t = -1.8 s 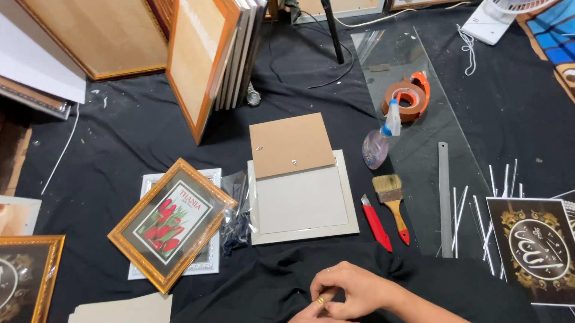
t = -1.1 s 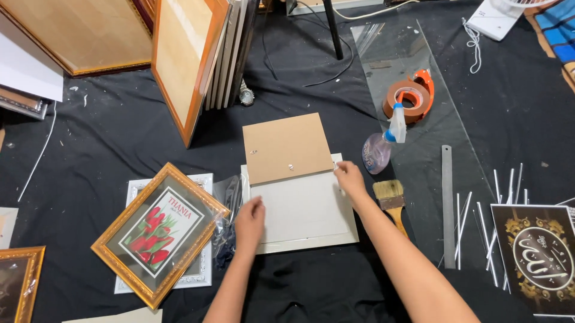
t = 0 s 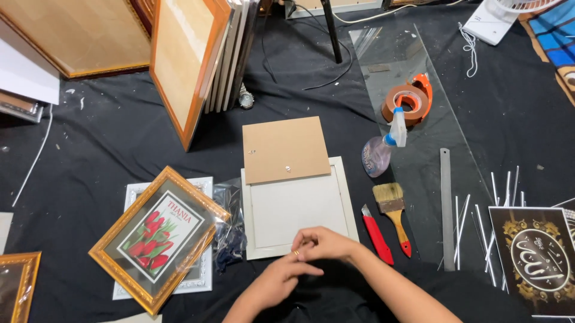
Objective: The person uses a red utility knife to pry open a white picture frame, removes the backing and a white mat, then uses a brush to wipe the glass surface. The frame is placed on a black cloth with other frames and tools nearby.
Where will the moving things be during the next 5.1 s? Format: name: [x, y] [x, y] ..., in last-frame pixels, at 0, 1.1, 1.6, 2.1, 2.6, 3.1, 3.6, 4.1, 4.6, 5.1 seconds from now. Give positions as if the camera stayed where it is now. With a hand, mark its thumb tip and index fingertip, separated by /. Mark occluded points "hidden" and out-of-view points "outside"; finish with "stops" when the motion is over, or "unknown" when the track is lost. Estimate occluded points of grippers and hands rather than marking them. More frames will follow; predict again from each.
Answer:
left hand: [295, 276]/[322, 272] outside [306, 258]/[291, 235] [307, 244]/[281, 219] [291, 241]/[275, 226] [319, 278]/[319, 265] outside [325, 320]/[330, 322] [269, 249]/[254, 230] [267, 250]/[247, 227]
right hand: [298, 258]/[294, 251] outside [340, 229]/[344, 202] [332, 225]/[343, 203] [335, 226]/[344, 210] [328, 299]/[304, 302] outside outside [347, 233]/[349, 212] [328, 226]/[343, 204]

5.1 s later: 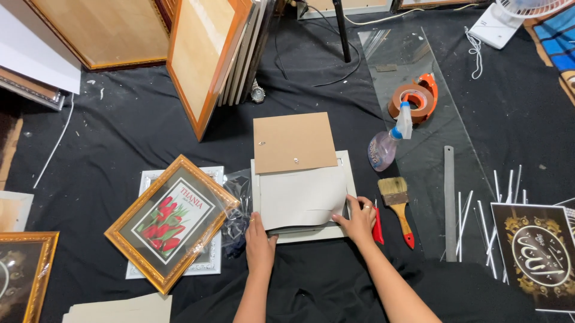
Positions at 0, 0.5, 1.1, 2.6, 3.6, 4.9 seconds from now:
white mat sheet: [302, 195] [300, 193] [298, 213] [300, 211] [302, 139] [299, 141]
left hand: [275, 236]/[256, 213] [273, 225]/[257, 212] [282, 242]/[279, 225] [253, 238]/[253, 244] [253, 239]/[257, 230] [283, 267]/[282, 265]
right hand: [334, 215]/[349, 195] [340, 205]/[347, 196] [336, 237]/[332, 215] [337, 232]/[353, 219] [338, 159]/[339, 151] [296, 268]/[297, 259]

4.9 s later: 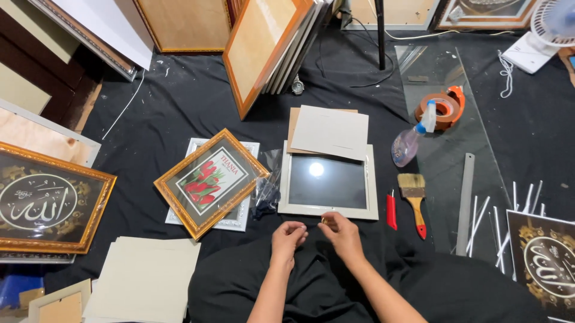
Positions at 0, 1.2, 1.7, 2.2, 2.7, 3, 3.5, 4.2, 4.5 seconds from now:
left hand: [305, 228]/[305, 226] [224, 233]/[226, 236] [220, 252]/[219, 246] [235, 204]/[230, 197] [283, 197]/[274, 191] [283, 194]/[272, 190] [300, 175]/[293, 163] [296, 153]/[313, 137] [309, 133]/[282, 125]
right hand: [318, 228]/[320, 220] [316, 222]/[314, 214] [318, 219]/[314, 215] [355, 198]/[350, 193] [374, 199]/[378, 196] [364, 199]/[374, 194] [362, 180]/[365, 176] [357, 175]/[354, 173] [358, 174]/[354, 172]

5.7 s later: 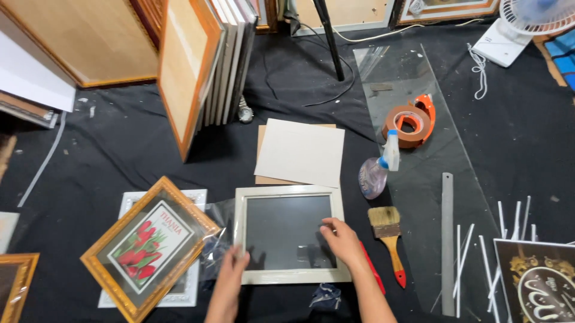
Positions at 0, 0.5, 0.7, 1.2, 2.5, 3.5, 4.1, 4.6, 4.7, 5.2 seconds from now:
paintbrush with red-tipped wooden handle: [388, 238] [388, 238] [388, 238] [386, 232] [268, 263] [251, 270] [287, 263] [286, 268] [314, 266] [343, 235]
white picture frame with glass: [290, 233] [289, 232] [289, 232] [285, 244] [280, 243] [286, 238] stops
left hand: [246, 253]/[240, 243] [243, 261]/[229, 253] [244, 264]/[230, 254] [237, 276]/[220, 265] [210, 266]/[224, 264] [211, 262]/[227, 261] [228, 259]/[230, 259] [215, 260]/[229, 260] [217, 260]/[228, 260] [220, 258]/[226, 261]
right hand: [323, 229]/[321, 223] [336, 249]/[347, 237] [334, 258]/[348, 241] [387, 250]/[399, 243] [264, 265]/[270, 265] [263, 260]/[264, 259] [295, 257]/[299, 251] [290, 259]/[293, 251] [316, 255]/[320, 244] [333, 236]/[338, 228]

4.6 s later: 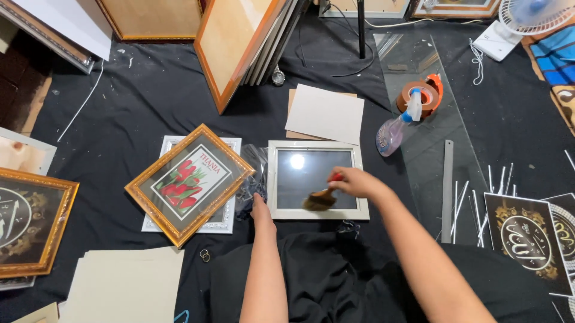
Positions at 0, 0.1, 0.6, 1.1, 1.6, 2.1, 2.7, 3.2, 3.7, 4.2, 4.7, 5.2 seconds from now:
paintbrush with red-tipped wooden handle: [324, 195] [346, 196] [373, 170] [353, 160] [354, 209] [345, 188] [306, 156] [290, 146] [287, 175] [295, 192] [308, 156] [312, 169]
right hand: [329, 186]/[330, 182] [349, 186]/[351, 180] [364, 171]/[367, 167] [352, 149]/[355, 150] [351, 188]/[354, 189] [354, 172]/[355, 173] [298, 171]/[297, 168] [300, 144]/[300, 145] [298, 168]/[296, 169] [304, 172]/[302, 175] [320, 149]/[320, 148] [324, 164]/[326, 163]

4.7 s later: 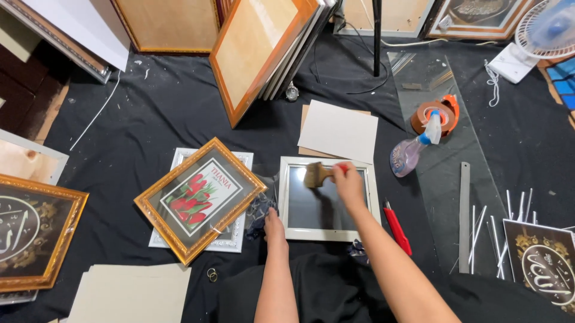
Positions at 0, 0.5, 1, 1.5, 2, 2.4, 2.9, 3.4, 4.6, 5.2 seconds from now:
paintbrush with red-tipped wooden handle: [323, 173] [327, 188] [379, 203] [318, 211] [343, 211] [367, 201] [364, 191] [345, 192] [357, 175] [364, 172]
left hand: [267, 207]/[271, 214] [270, 214]/[272, 218] [278, 214]/[279, 217] [278, 219]/[274, 223] [274, 222]/[245, 235] [269, 217]/[239, 252] [271, 213]/[242, 249] [271, 211]/[240, 249] [271, 216]/[238, 249] [276, 218]/[255, 245]
right hand: [335, 167]/[335, 166] [340, 183]/[341, 182] [387, 190]/[389, 192] [330, 202]/[331, 201] [363, 203]/[363, 202] [383, 198]/[383, 197] [359, 206]/[356, 192] [350, 209]/[339, 196] [351, 190]/[350, 181] [358, 187]/[358, 181]

